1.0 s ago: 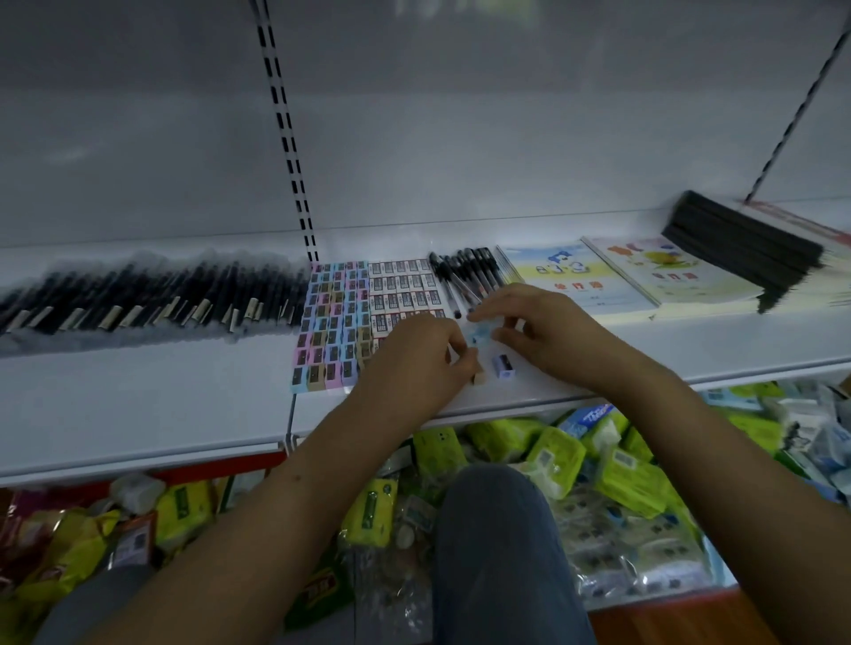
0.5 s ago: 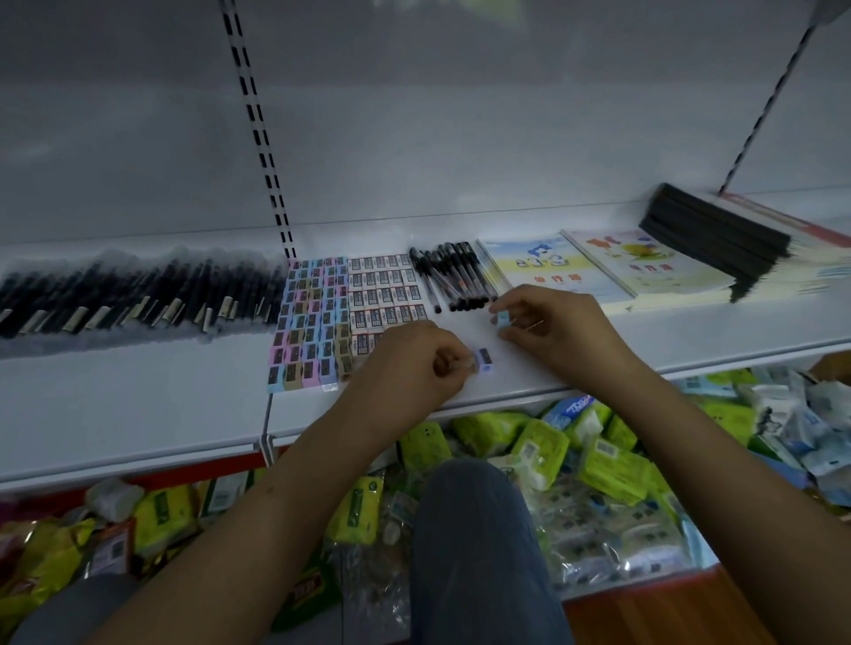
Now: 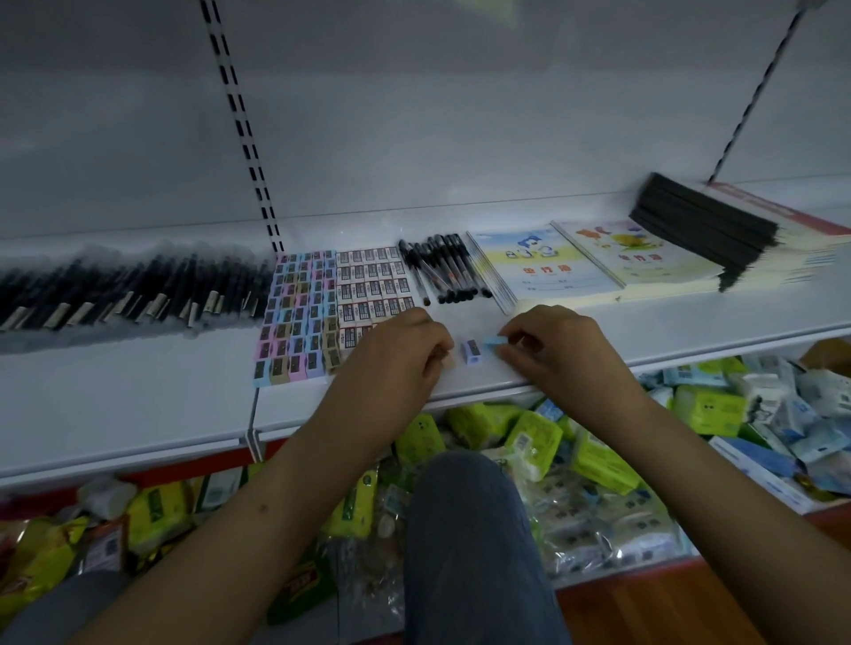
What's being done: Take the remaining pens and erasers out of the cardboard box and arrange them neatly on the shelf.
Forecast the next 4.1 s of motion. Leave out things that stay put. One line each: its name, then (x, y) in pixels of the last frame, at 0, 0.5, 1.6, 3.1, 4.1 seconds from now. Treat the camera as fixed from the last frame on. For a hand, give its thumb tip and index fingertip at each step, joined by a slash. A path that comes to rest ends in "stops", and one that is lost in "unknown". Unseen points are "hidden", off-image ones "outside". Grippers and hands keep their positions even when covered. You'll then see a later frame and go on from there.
light blue pencil sharpener: (496, 342) (504, 343) hidden (305, 384) (305, 384)
tan pencil sharpener: (447, 359) hidden hidden (274, 391) (273, 392)
left hand: (434, 357)/(450, 348) (455, 361)/(456, 354) (278, 410)/(281, 370) (253, 365)/(240, 360) (205, 310)/(204, 290)
right hand: (499, 347)/(501, 339) (499, 357)/(508, 338) (308, 408)/(309, 387) (396, 350)/(403, 336) (431, 292)/(416, 258)

